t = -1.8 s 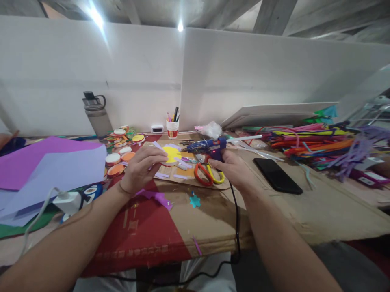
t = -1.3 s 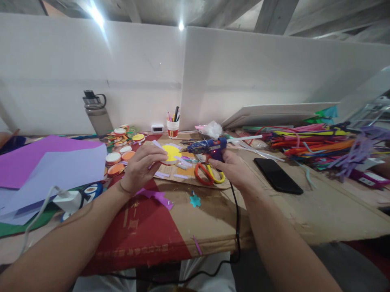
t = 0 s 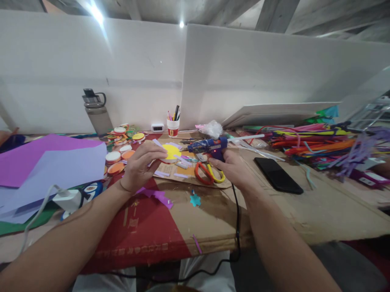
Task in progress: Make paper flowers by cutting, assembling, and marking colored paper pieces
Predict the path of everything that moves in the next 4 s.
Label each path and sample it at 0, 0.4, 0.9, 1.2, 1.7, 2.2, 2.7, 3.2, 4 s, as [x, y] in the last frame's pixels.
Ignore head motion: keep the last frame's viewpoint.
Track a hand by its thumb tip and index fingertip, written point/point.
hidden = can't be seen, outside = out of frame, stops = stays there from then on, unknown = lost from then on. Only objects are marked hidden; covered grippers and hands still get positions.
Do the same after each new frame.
blue hot glue gun: [210, 145] [210, 147] [228, 144] [228, 153] [228, 160] stops
yellow round paper flower with purple petals: [171, 151] [171, 152] [169, 149] [168, 148] [165, 149] [168, 151] [177, 157] [176, 157] [172, 157]
small light purple paper strip: [181, 175] [181, 175] [181, 175] [181, 175] [178, 176] [184, 156] [190, 153] [187, 156] [184, 157]
left hand: [162, 159]/[168, 157] [162, 159]/[168, 158] [163, 154]/[162, 151] [160, 153]/[161, 150] [159, 154]/[160, 150] [161, 159]/[163, 156] [168, 165]/[170, 162] [167, 165]/[170, 161] [168, 162]/[165, 151]
right hand: [207, 156]/[204, 150] [210, 156]/[208, 148] [223, 152]/[224, 150] [227, 159]/[230, 155] [178, 177]/[178, 178] [184, 159]/[181, 160] [191, 151]/[190, 150] [189, 155]/[186, 155] [187, 159]/[184, 157]

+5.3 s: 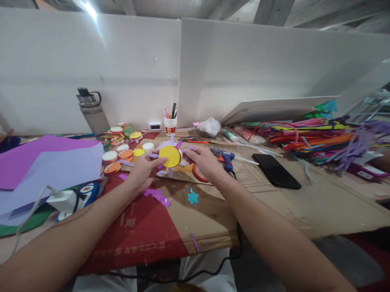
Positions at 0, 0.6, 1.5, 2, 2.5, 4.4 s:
right hand: [183, 150]/[182, 156] [181, 151]/[180, 155] [181, 149]/[183, 156] [182, 148]/[182, 152] [187, 144]/[191, 139] [188, 146]/[192, 148]

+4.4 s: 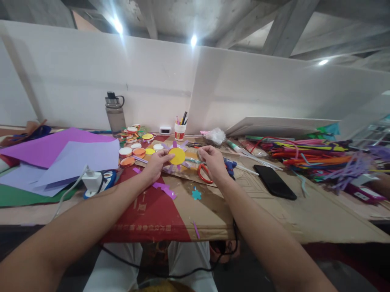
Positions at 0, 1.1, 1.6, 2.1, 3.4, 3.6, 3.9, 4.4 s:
yellow round paper flower with purple petals: [177, 156] [167, 150] [169, 150] [167, 146] [169, 149] [170, 157] [170, 162] [169, 164]
scissors with red and yellow handles: [202, 169] [202, 165] [206, 151] [198, 158] [203, 155] [199, 156] [201, 162] [201, 162]
left hand: [176, 155]/[173, 154] [166, 150]/[162, 149] [166, 148]/[166, 145] [164, 144]/[165, 141] [169, 146]/[168, 145] [172, 153]/[172, 151] [170, 156]/[172, 150] [173, 161]/[174, 156]
right hand: [197, 148]/[200, 151] [203, 168]/[206, 166] [201, 158]/[201, 159] [192, 160]/[195, 163] [193, 156]/[196, 159] [194, 159]/[195, 161] [195, 165]/[201, 172] [195, 168]/[204, 174]

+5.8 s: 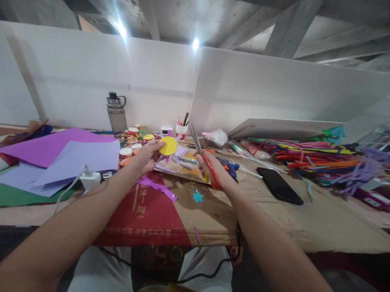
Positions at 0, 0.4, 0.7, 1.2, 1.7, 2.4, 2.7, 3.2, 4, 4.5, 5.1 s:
yellow round paper flower with purple petals: [168, 146] [172, 149] [168, 150] [163, 147] [163, 148] [170, 145] [171, 146] [174, 146] [174, 148] [172, 150] [175, 154]
scissors with red and yellow handles: [202, 156] [198, 159] [199, 158] [198, 162] [198, 163] [197, 158] [196, 160] [193, 163] [193, 162] [203, 156] [211, 152]
left hand: [165, 143]/[167, 141] [169, 146]/[170, 144] [166, 146]/[167, 144] [163, 144]/[165, 142] [163, 144]/[164, 142] [166, 143]/[169, 142] [167, 144]/[170, 141] [169, 145]/[170, 139] [170, 144]/[171, 140] [172, 147]/[171, 143] [174, 150]/[176, 147]
right hand: [194, 157]/[197, 160] [191, 158]/[195, 166] [191, 158]/[197, 167] [190, 165]/[198, 172] [189, 165]/[197, 172] [190, 158]/[193, 166] [191, 158]/[188, 164] [187, 161]/[186, 168] [187, 161]/[185, 169] [195, 155]/[194, 162] [202, 159]/[201, 152]

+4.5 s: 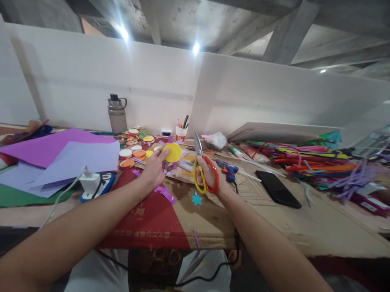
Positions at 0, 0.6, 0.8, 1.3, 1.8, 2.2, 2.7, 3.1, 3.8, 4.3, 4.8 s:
yellow round paper flower with purple petals: [172, 152] [175, 156] [177, 157] [175, 158] [175, 161] [175, 163] [175, 163] [174, 163] [164, 174] stops
scissors with red and yellow handles: [203, 159] [210, 154] [208, 154] [205, 157] [199, 166] [198, 166] [197, 167] [197, 166] [201, 171] [205, 175] [202, 175]
left hand: [172, 149]/[171, 145] [174, 153]/[176, 150] [174, 153]/[178, 150] [173, 154]/[176, 151] [174, 156]/[178, 154] [174, 157]/[180, 154] [175, 157]/[179, 155] [175, 158]/[180, 154] [167, 167]/[173, 164] [169, 171]/[175, 169] [168, 172]/[173, 173]
right hand: [195, 157]/[194, 165] [202, 162]/[201, 154] [200, 160]/[199, 154] [196, 159]/[202, 165] [193, 172]/[198, 177] [191, 172]/[200, 178] stops

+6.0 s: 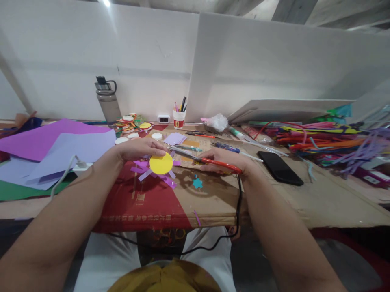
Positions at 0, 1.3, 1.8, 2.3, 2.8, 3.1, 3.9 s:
yellow round paper flower with purple petals: [161, 162] [162, 160] [170, 137] [159, 128] [155, 123] [159, 124] [163, 126]
scissors with red and yellow handles: [200, 159] [201, 155] [205, 136] [207, 137] [192, 148] stops
left hand: [166, 157]/[169, 159] [167, 154]/[169, 154] [166, 135]/[167, 132] [156, 128]/[159, 122] [153, 124]/[155, 117] [156, 124]/[158, 119] [161, 128]/[160, 121]
right hand: [201, 169]/[210, 170] [198, 163]/[207, 165] [195, 142]/[196, 138] [199, 137]/[198, 139] [182, 150]/[186, 153] [185, 146]/[186, 153] [188, 145]/[187, 154]

